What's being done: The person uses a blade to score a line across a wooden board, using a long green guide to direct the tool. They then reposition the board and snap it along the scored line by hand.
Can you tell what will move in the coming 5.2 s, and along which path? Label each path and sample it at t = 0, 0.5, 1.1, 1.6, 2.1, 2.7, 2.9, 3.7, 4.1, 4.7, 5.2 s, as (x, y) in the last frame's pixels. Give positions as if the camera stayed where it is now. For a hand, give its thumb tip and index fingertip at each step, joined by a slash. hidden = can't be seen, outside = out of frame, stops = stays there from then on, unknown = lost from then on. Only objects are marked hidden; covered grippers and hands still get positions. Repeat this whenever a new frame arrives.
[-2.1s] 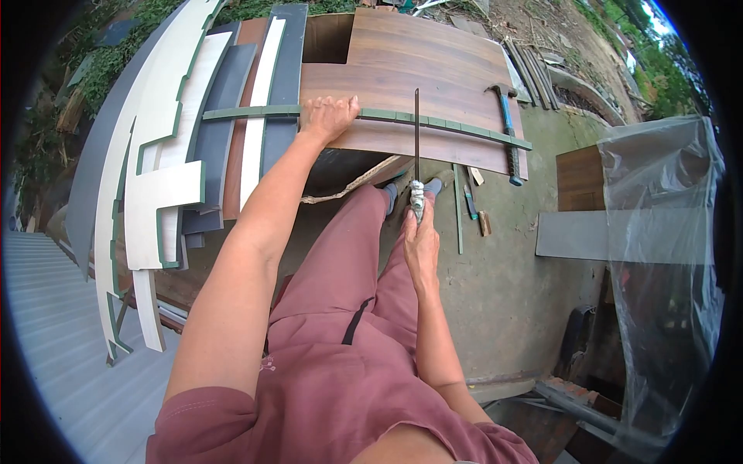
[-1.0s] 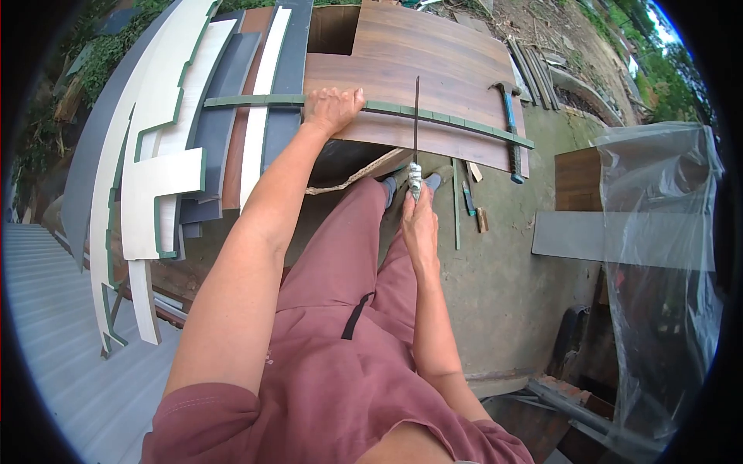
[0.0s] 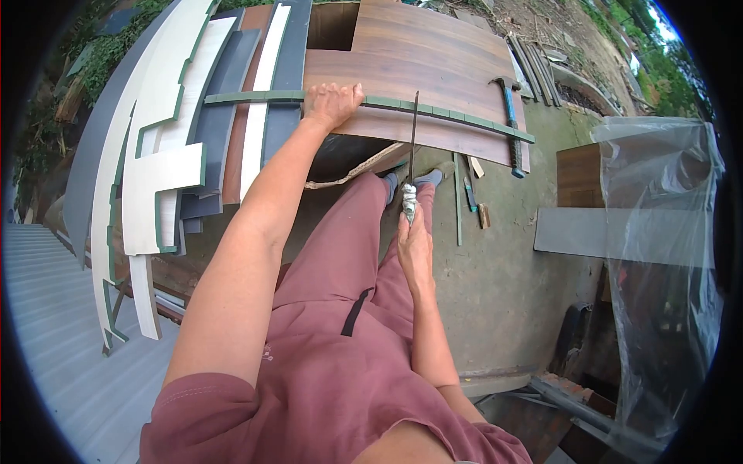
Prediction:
hacksaw blade with wrapped handle: (411, 168) (410, 169) (421, 148) (416, 152) (414, 155) (418, 137) (422, 137) (416, 109) (422, 136) (421, 131) (420, 150)
right hand: (405, 215)/(414, 199) (404, 213)/(414, 196) (421, 191)/(427, 178) (415, 193)/(420, 180) (412, 197)/(418, 185) (417, 178)/(421, 172) (423, 179)/(427, 167) (415, 148)/(420, 140) (423, 177)/(427, 168) (423, 170)/(425, 162) (419, 194)/(423, 185)

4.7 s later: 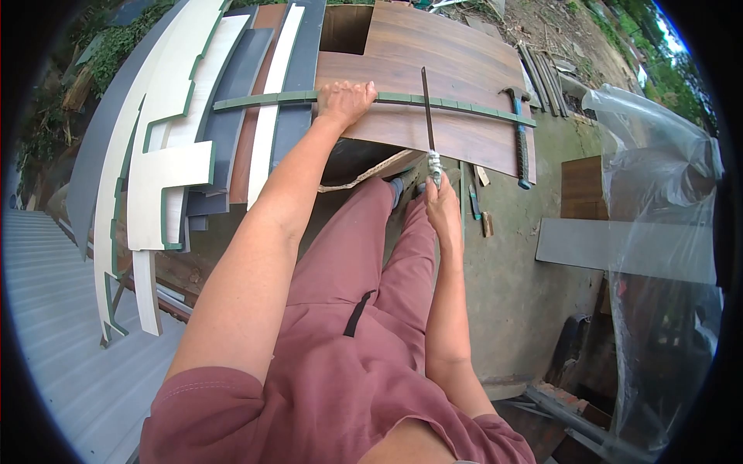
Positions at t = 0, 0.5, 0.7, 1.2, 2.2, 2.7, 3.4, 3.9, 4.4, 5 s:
hacksaw blade with wrapped handle: (431, 139) (429, 159) (428, 117) (429, 128) (424, 168) (423, 168) (426, 161) (422, 175) (422, 163) (429, 130)
right hand: (431, 179)/(434, 171) (426, 202)/(431, 193) (427, 158)/(430, 153) (429, 168)/(433, 160) (419, 210)/(424, 198) (418, 209)/(422, 199) (420, 203)/(426, 191) (416, 213)/(422, 201) (414, 205)/(421, 193) (427, 169)/(431, 165)

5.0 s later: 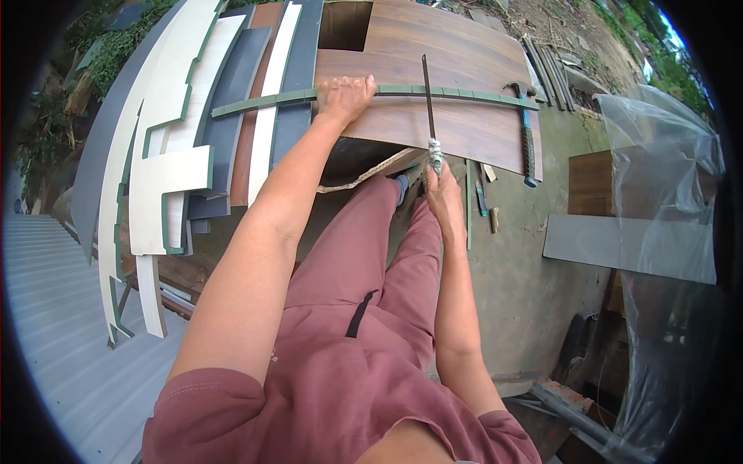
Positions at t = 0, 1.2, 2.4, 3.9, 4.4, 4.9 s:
hacksaw blade with wrapped handle: (432, 128) (429, 145) (428, 157) (432, 112) (435, 134) (434, 158)
right hand: (430, 168)/(434, 163) (424, 188)/(428, 181) (422, 200)/(425, 193) (432, 153)/(436, 151) (437, 175)/(440, 174) (429, 203)/(431, 198)

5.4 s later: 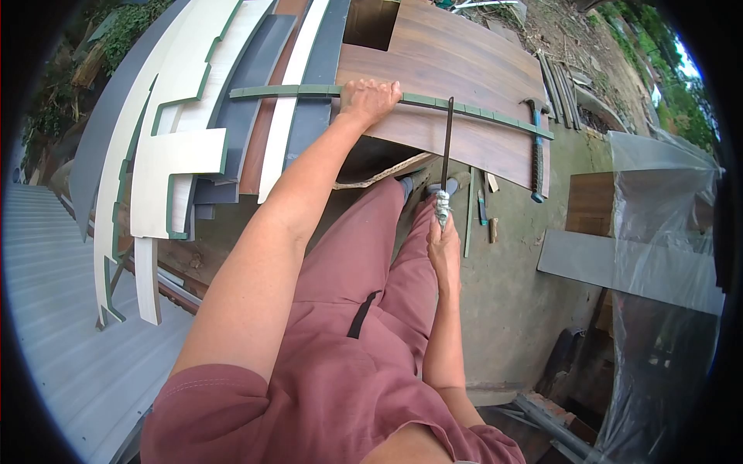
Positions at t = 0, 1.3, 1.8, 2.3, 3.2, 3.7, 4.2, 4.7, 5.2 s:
hacksaw blade with wrapped handle: (445, 175) (449, 165) (445, 178) (450, 151) (454, 137) (450, 161) (445, 177) (447, 158) (450, 138)
right hand: (434, 214)/(436, 210) (441, 210)/(443, 208) (435, 219)/(435, 218) (443, 193)/(443, 193) (449, 177)/(448, 184) (442, 204)/(439, 209) (435, 215)/(434, 217) (437, 200)/(435, 203) (441, 178)/(442, 182)

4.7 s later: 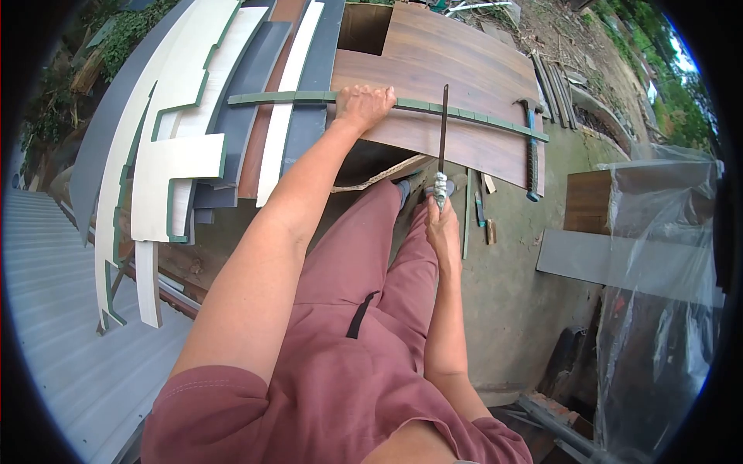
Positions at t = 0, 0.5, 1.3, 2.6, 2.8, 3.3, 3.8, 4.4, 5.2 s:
hacksaw blade with wrapped handle: (441, 159) (444, 140) (440, 176) (446, 147) (445, 136) (458, 156) (465, 182) (444, 178) (432, 162)
left hand: (390, 91)/(376, 101) (391, 90)/(375, 100) (390, 92)/(374, 103) (392, 91)/(376, 102) (392, 90)/(376, 101) (391, 90)/(380, 95) (349, 98)/(402, 107) (349, 112)/(399, 118) (389, 86)/(379, 93)
right hand: (432, 200)/(431, 203) (435, 179)/(437, 182) (430, 216)/(428, 218) (442, 187)/(441, 191) (440, 174)/(440, 174) (443, 204)/(442, 200) (447, 225)/(444, 220) (432, 225)/(431, 218) (425, 205)/(427, 207)

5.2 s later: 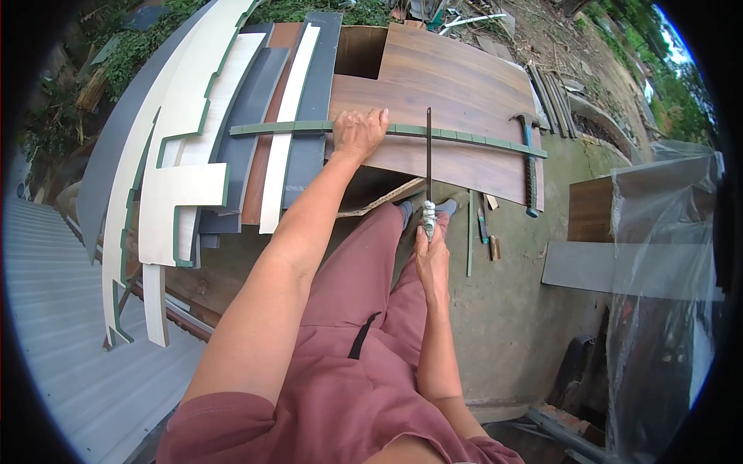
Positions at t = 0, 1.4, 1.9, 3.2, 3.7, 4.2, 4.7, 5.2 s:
hacksaw blade with wrapped handle: (428, 186) (431, 169) (428, 185) (430, 150) (428, 168) (429, 168) (433, 164) (451, 154)
left hand: (384, 112)/(375, 119) (385, 115)/(377, 121) (385, 116)/(374, 123) (386, 116)/(370, 128) (384, 119)/(370, 131) (384, 117)/(369, 129) (384, 114)/(373, 124) (410, 112)/(402, 118)
right hand: (423, 229)/(425, 230) (427, 209)/(427, 213) (422, 227)/(419, 226) (425, 188)/(424, 194) (420, 205)/(413, 208) (419, 206)/(418, 209) (428, 201)/(421, 202) (438, 194)/(435, 197)

